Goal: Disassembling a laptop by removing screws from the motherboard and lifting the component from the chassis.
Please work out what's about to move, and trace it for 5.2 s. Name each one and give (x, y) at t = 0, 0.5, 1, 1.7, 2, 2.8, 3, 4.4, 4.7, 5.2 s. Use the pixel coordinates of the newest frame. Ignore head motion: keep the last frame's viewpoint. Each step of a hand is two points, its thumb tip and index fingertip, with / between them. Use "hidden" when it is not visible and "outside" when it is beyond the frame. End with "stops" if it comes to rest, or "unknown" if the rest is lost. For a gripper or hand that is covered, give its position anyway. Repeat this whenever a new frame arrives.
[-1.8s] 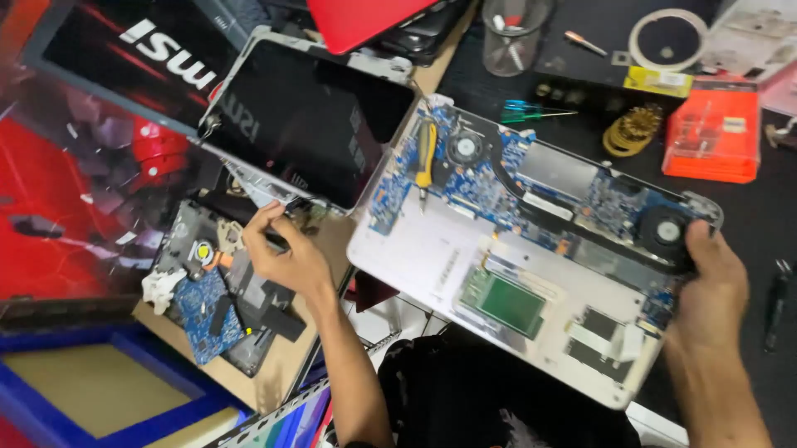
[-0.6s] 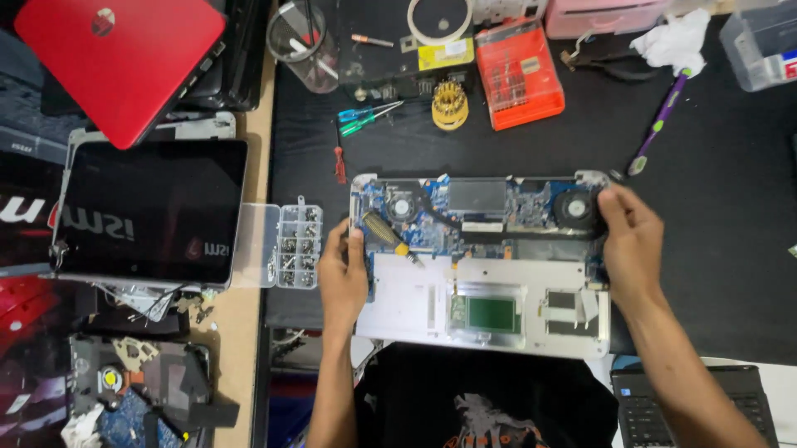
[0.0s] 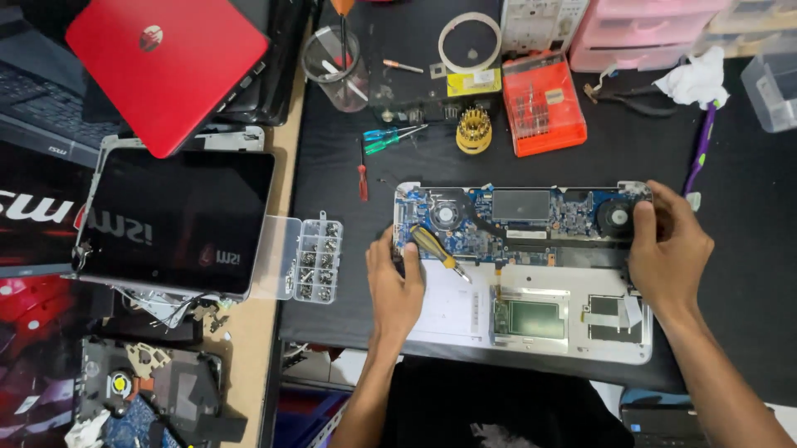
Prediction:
yellow and black screwdriver: (437, 250) (437, 250) (437, 250) (408, 252) (469, 270) (624, 250) (630, 251) (611, 241) (596, 257) (486, 233)
clear plastic compartment box of screws: (304, 259) (304, 259) (304, 259) (304, 259) (304, 259) (304, 259) (304, 259) (302, 253) (320, 257) (324, 261)
left hand: (408, 246)/(398, 228) (406, 247)/(395, 227) (396, 251)/(397, 216) (406, 259)/(421, 239) (461, 269)/(449, 244) (386, 266)/(419, 226) (402, 252)/(429, 225) (324, 263)/(314, 259) (350, 270)/(343, 261) (287, 275)/(286, 263)
right hand: (646, 204)/(650, 182) (627, 209)/(640, 184) (656, 218)/(651, 204) (628, 276)/(625, 269) (516, 328)/(521, 289) (635, 264)/(645, 254) (632, 265)/(645, 252) (618, 250)/(630, 231) (603, 268)/(614, 257) (485, 233)/(495, 218)

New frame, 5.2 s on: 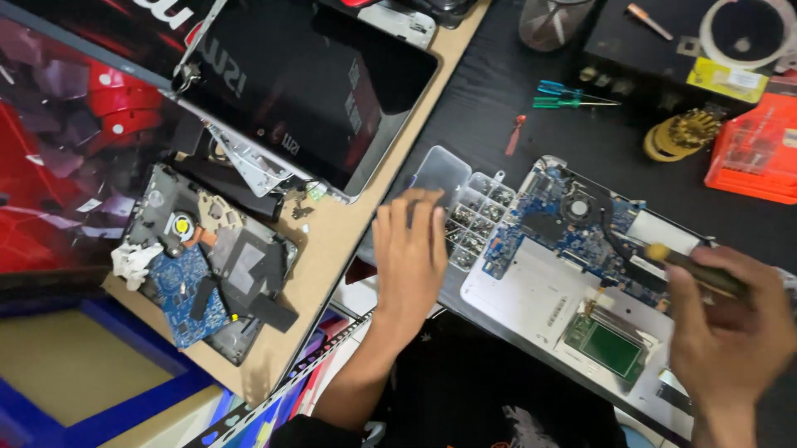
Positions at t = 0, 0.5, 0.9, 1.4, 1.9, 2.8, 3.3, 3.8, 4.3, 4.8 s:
yellow and black screwdriver: (695, 270) (502, 178) (502, 180) (611, 226) (723, 296) (774, 332) (781, 319) (725, 283) (621, 238) (505, 210)
left hand: (438, 211)/(439, 198) (431, 220)/(449, 204) (441, 205)/(452, 197) (532, 230)/(535, 218) (605, 262)/(624, 255) (656, 293)/(677, 287) (660, 305)/(667, 257) (623, 274)/(629, 266) (481, 200)/(473, 167) (464, 197)/(467, 183)
right hand: (678, 265)/(705, 256) (493, 188)/(508, 160) (496, 189)/(510, 160) (610, 230)/(647, 212) (719, 305)/(773, 293) (779, 339)/outside (778, 322)/outside (725, 287)/(751, 274) (620, 242)/(640, 225) (495, 222)/(506, 196)

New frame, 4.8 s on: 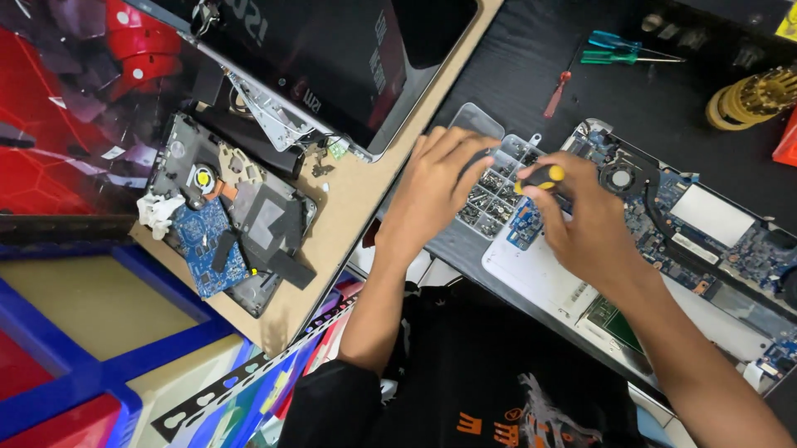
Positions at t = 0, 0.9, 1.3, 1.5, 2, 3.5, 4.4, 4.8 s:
yellow and black screwdriver: (540, 178) (674, 192) (679, 197) (684, 200) (699, 214) (563, 193) (570, 200) (576, 202)
left hand: (496, 162)/(500, 147) (560, 212)/(570, 200) (536, 196)/(540, 182) (568, 229)/(573, 198) (546, 194)/(548, 183) (510, 213)/(510, 210) (497, 216)/(504, 201) (507, 212)/(510, 208)
right hand: (527, 192)/(543, 163) (681, 194)/(709, 172) (686, 201)/(711, 175) (692, 204)/(716, 181) (707, 218)/(736, 197) (559, 198)/(575, 171) (567, 209)/(585, 181) (572, 208)/(591, 182)

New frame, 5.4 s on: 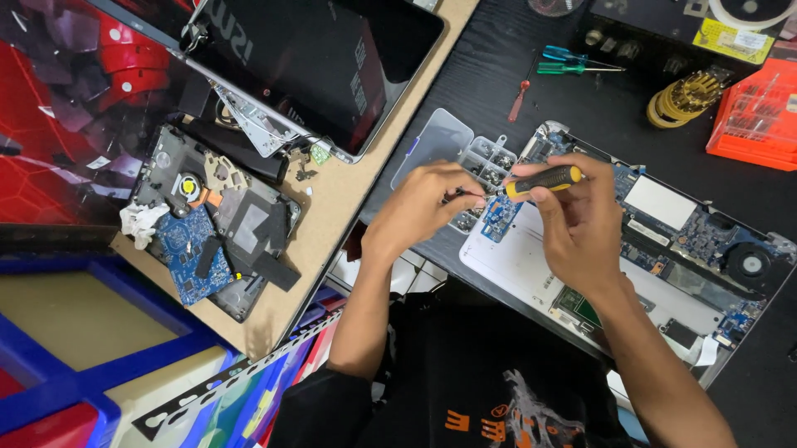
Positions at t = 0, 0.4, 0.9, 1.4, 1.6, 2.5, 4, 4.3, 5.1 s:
yellow and black screwdriver: (540, 182) (547, 184) (628, 207) (685, 227) (701, 229) (735, 242) (708, 202) (702, 203) hidden
left hand: (482, 206)/(486, 199) (490, 204)/(494, 198) (544, 217)/(534, 212) (592, 223)/(581, 215) (606, 225)/(590, 217) (623, 236)/(618, 228) (595, 232)/(640, 215) (597, 233)/(638, 215) (600, 239)/(631, 226)
right hand: (541, 190)/(554, 163) (548, 193)/(561, 166) (623, 214)/(651, 191) (681, 236)/(714, 209) (694, 237)/(727, 215) (733, 248)/(771, 233) (690, 211)/(731, 180) (684, 214)/(723, 181) (638, 213)/(667, 195)

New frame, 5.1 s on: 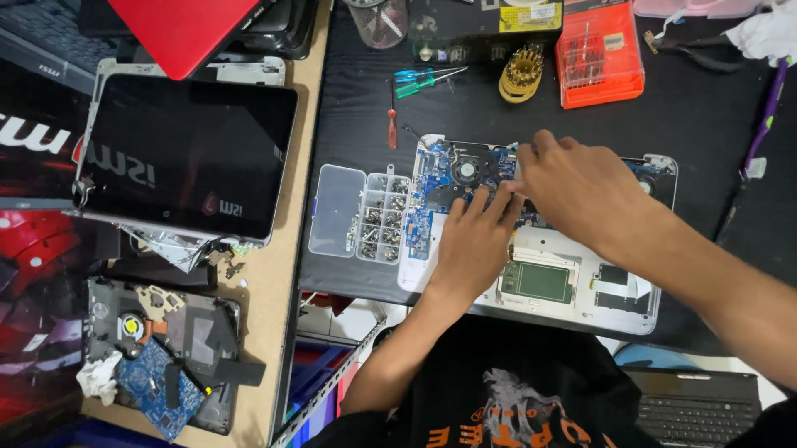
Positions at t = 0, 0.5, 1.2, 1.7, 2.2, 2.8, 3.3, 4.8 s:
left hand: (501, 222)/(521, 201) (501, 220)/(520, 201) (503, 220)/(519, 202) (503, 220)/(519, 203) (501, 222)/(522, 201) (493, 222)/(520, 203) (495, 221)/(520, 204) (506, 190)/(521, 190)
right hand: (515, 191)/(534, 163) (521, 179)/(535, 166) (552, 193)/(529, 176) (548, 191)/(539, 178) (540, 191)/(517, 168) (534, 176)/(536, 152) (553, 186)/(546, 168) (611, 207)/(605, 194)

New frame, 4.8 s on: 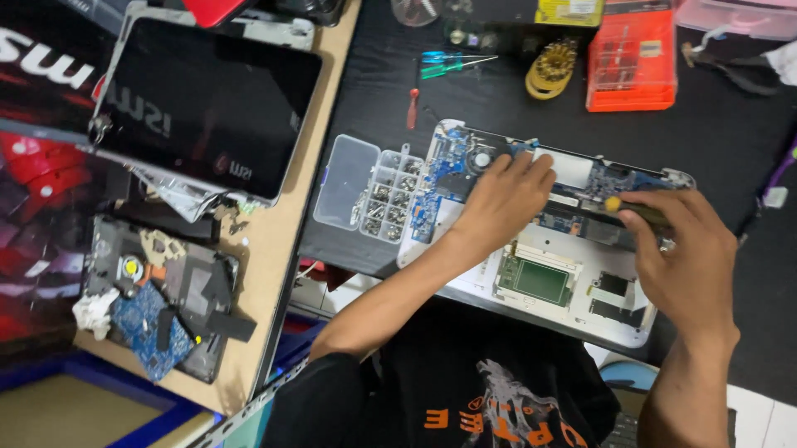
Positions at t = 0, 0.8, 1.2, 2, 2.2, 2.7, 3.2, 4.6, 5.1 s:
yellow and black screwdriver: (633, 209) (511, 220) (464, 224) (400, 222) (417, 220) (460, 230) (508, 263) (613, 183) (588, 167)
left hand: (522, 181)/(538, 183) (386, 213)/(381, 215) (339, 194)/(341, 192) (356, 220)/(360, 216) (364, 223)/(366, 210) (387, 241)/(389, 223) (437, 250)/(427, 238) (525, 237)/(531, 195) (544, 227)/(543, 181)
right hand: (628, 210)/(624, 195) (505, 218)/(507, 209) (454, 226)/(463, 214) (397, 231)/(404, 208) (415, 225)/(432, 208) (464, 232)/(480, 217) (513, 266)/(541, 255) (609, 182)/(637, 167) (581, 172)/(603, 146)

